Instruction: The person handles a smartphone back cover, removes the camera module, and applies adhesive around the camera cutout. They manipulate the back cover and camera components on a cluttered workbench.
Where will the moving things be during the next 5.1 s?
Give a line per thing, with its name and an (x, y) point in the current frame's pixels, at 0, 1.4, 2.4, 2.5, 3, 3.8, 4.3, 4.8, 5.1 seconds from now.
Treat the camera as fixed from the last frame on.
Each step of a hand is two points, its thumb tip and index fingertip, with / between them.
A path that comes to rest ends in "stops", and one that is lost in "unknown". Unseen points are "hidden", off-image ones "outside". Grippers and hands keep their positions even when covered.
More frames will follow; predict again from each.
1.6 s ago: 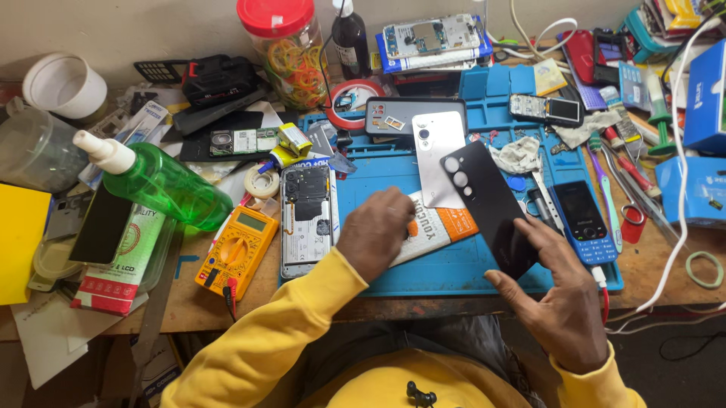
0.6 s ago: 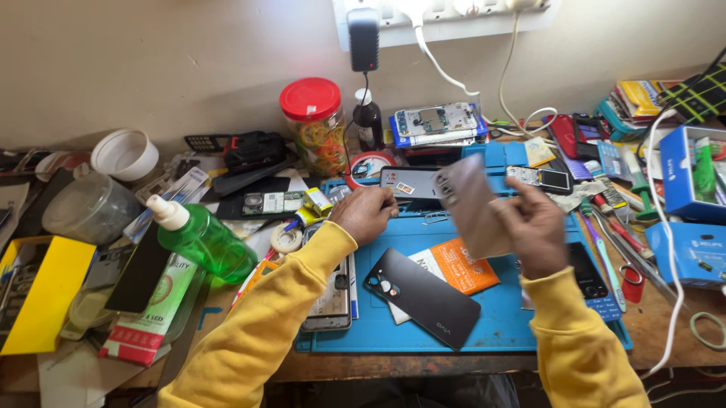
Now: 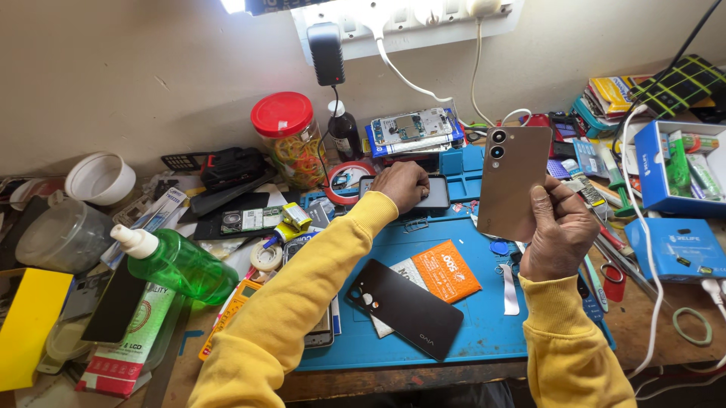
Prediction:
silver-gray phone back cover: (513, 182) (444, 220) (421, 262) (421, 262) (424, 265) (434, 275) (435, 275) (428, 270) (423, 268)
dual-lens camera module: (497, 145) (424, 192) (416, 219) (416, 219) (417, 222) (424, 229) stops
left hand: (427, 190)/(427, 191) (411, 224)/(406, 188) (400, 217)/(409, 219) (401, 217)/(410, 219) (403, 220)/(409, 222) (411, 226)/(421, 230) (415, 225)/(424, 227) stops
right hand: (536, 188)/(541, 177) (455, 212)/(462, 199) (439, 232)/(432, 219) (439, 232)/(430, 219) (441, 235)/(434, 221) (446, 227)/(440, 230) stops

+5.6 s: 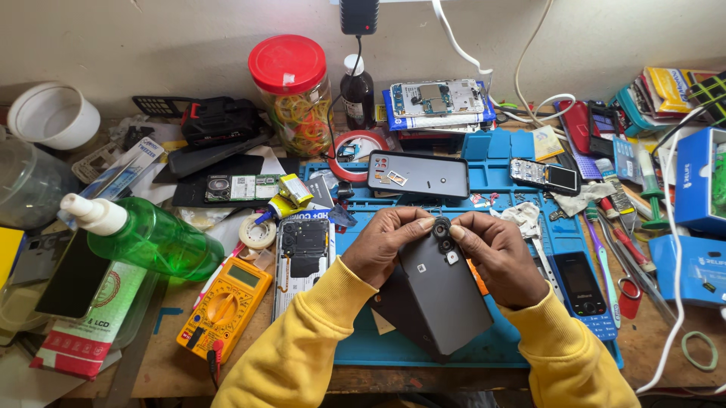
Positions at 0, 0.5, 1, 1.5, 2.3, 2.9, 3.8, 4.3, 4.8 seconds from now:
silver-gray phone back cover: (444, 287) (476, 268) (486, 262) (508, 187) (484, 195) (490, 196) (485, 200) (477, 201) (475, 198)
dual-lens camera module: (444, 238) (449, 246) (456, 244) (447, 214) (442, 229) (443, 226) (441, 230) stops
left hand: (429, 220)/(438, 227) (430, 232)/(438, 239) (438, 232)/(444, 242) (431, 213)/(441, 215) (432, 220)/(441, 226) (433, 218)/(440, 225) (437, 216)/(444, 225) (438, 219)/(445, 235) (436, 216)/(443, 225)
right hand: (456, 231)/(444, 233) (474, 250)/(465, 234) (474, 242)/(463, 230) (467, 223)/(467, 212) (461, 229)/(459, 217) (461, 229)/(461, 218) (460, 231)/(460, 219) (453, 239)/(453, 223) (461, 231)/(458, 225)

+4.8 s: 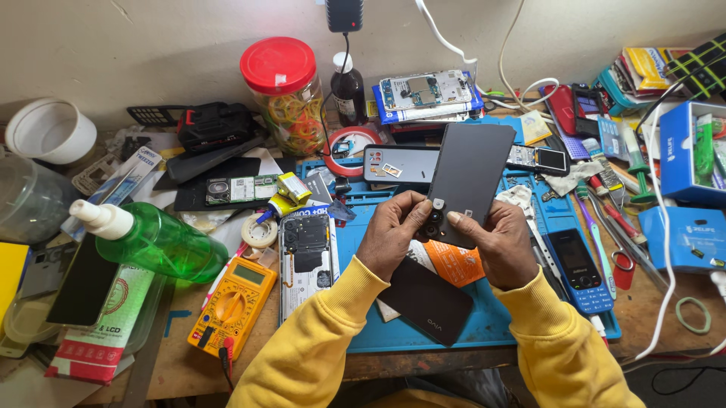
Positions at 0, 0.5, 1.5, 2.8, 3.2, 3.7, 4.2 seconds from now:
silver-gray phone back cover: (466, 185) (461, 185) (471, 190) (458, 181) (423, 162) (432, 167) (429, 167)
dual-lens camera module: (434, 222) (437, 225) (437, 228) (437, 222) (435, 205) stops
left hand: (429, 204)/(437, 213) (427, 204)/(436, 212) (431, 210)/(441, 209) (427, 203)/(436, 202) (421, 199)/(421, 181) (435, 210)/(437, 198) (438, 211)/(440, 194)
right hand: (455, 218)/(452, 212) (455, 216)/(449, 210) (456, 215)/(448, 209) (456, 208)/(465, 180) (426, 235)/(442, 192) (441, 218)/(444, 195) (445, 213)/(445, 192)

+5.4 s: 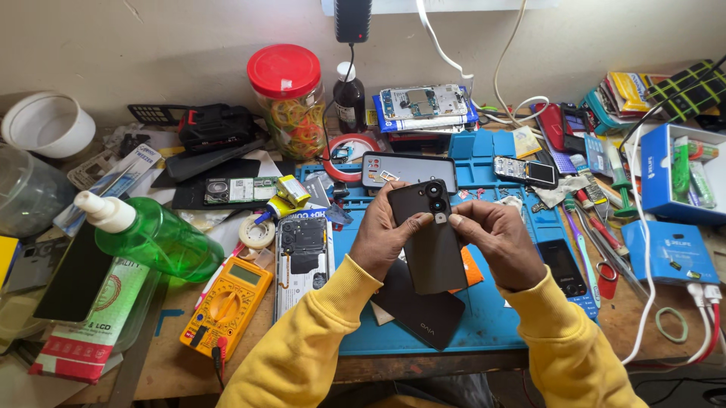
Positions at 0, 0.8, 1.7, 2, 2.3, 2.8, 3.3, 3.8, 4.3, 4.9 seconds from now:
silver-gray phone back cover: (429, 237) (427, 218) (437, 206) (434, 207) (436, 206) (434, 208) (431, 210) (424, 219) (417, 221) (574, 189)
dual-lens camera module: (437, 199) (445, 191) (446, 190) (441, 192) (443, 192) (438, 196) (441, 192) (437, 190) (424, 187) (386, 166)
left hand: (430, 217)/(417, 190) (430, 216)/(416, 201) (439, 212)/(437, 201) (440, 210)/(435, 208) (439, 212)/(436, 212) (435, 214)/(434, 212) (440, 216)/(428, 187) (438, 212)/(434, 183) (415, 194)/(418, 177) (381, 174)/(383, 157)
right hand: (454, 220)/(444, 223) (452, 214)/(445, 212) (449, 219)/(445, 209) (447, 217)/(445, 207) (448, 217)/(443, 207) (446, 220)/(442, 213) (446, 218)/(449, 211) (437, 225)/(439, 214) (441, 216)/(444, 210) (604, 163)/(614, 148)

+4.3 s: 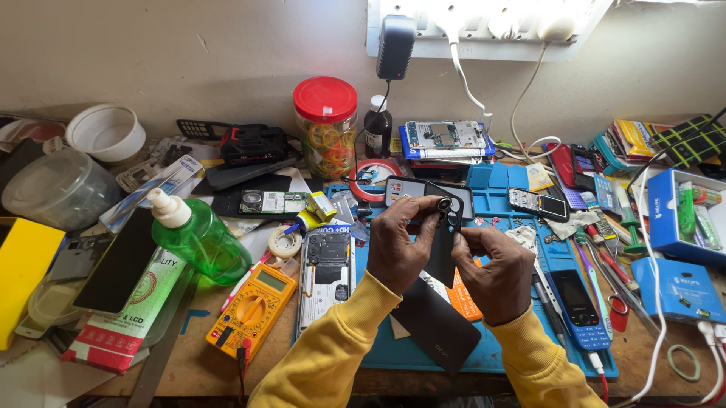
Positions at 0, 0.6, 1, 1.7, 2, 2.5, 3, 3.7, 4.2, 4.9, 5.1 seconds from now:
black Vivo phone back cover: (431, 322) (431, 322) (429, 308) (448, 302) stops
silver-gray phone back cover: (442, 235) (582, 220) (593, 227) stops
dual-lens camera module: (445, 209) (411, 189) (366, 221) (412, 294) (415, 306) (420, 326) (402, 319) (417, 304) (462, 259) (450, 269) (450, 269)
left hand: (436, 215)/(440, 200) (405, 196)/(408, 181) (358, 236)/(356, 210) (412, 306)/(406, 280) (393, 322)/(386, 288) (409, 335)/(406, 303) (390, 317)/(395, 300) (399, 308)/(403, 290) (401, 309)/(394, 271) (280, 168)/(289, 166) (294, 163)/(298, 162)
right hand: (459, 237)/(462, 232) (609, 199)/(618, 186) (439, 353)/(447, 291) (422, 322)/(425, 293) (453, 339)/(460, 314) (436, 347)/(438, 326) (422, 356)/(424, 329) (517, 230)/(514, 211) (469, 272)/(468, 254) (468, 262)/(471, 248) (466, 265)/(469, 250)

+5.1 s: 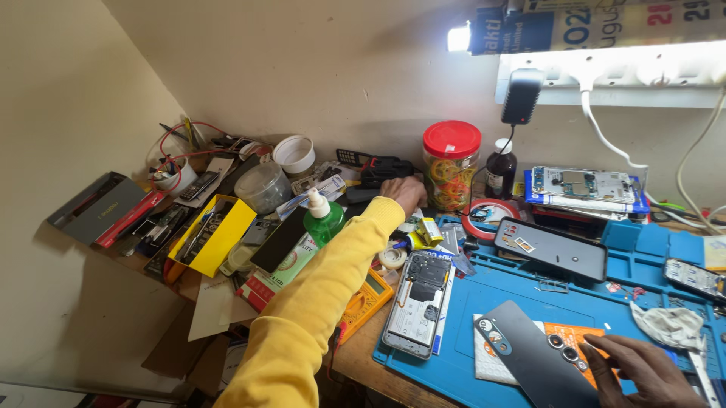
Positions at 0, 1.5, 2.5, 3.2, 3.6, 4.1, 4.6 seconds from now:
dual-lens camera module: (564, 348) (575, 362) hidden hidden (574, 359) (579, 367) (601, 373)
small white wipe: hidden hidden (571, 358) (583, 368) (595, 381) (617, 371) (642, 403)
left hand: (417, 203)/(421, 202) (535, 333)/(542, 319) outside/(579, 380) outside/(584, 381) (564, 392)/(573, 360) (567, 356)/(571, 349) (579, 355)/(582, 355)
right hand: (588, 352)/(596, 337) (578, 373)/(589, 361) (592, 383)/(565, 344) (608, 393)/(578, 360) (604, 405)/(586, 366) (626, 373)/(616, 356) outside/(652, 390)

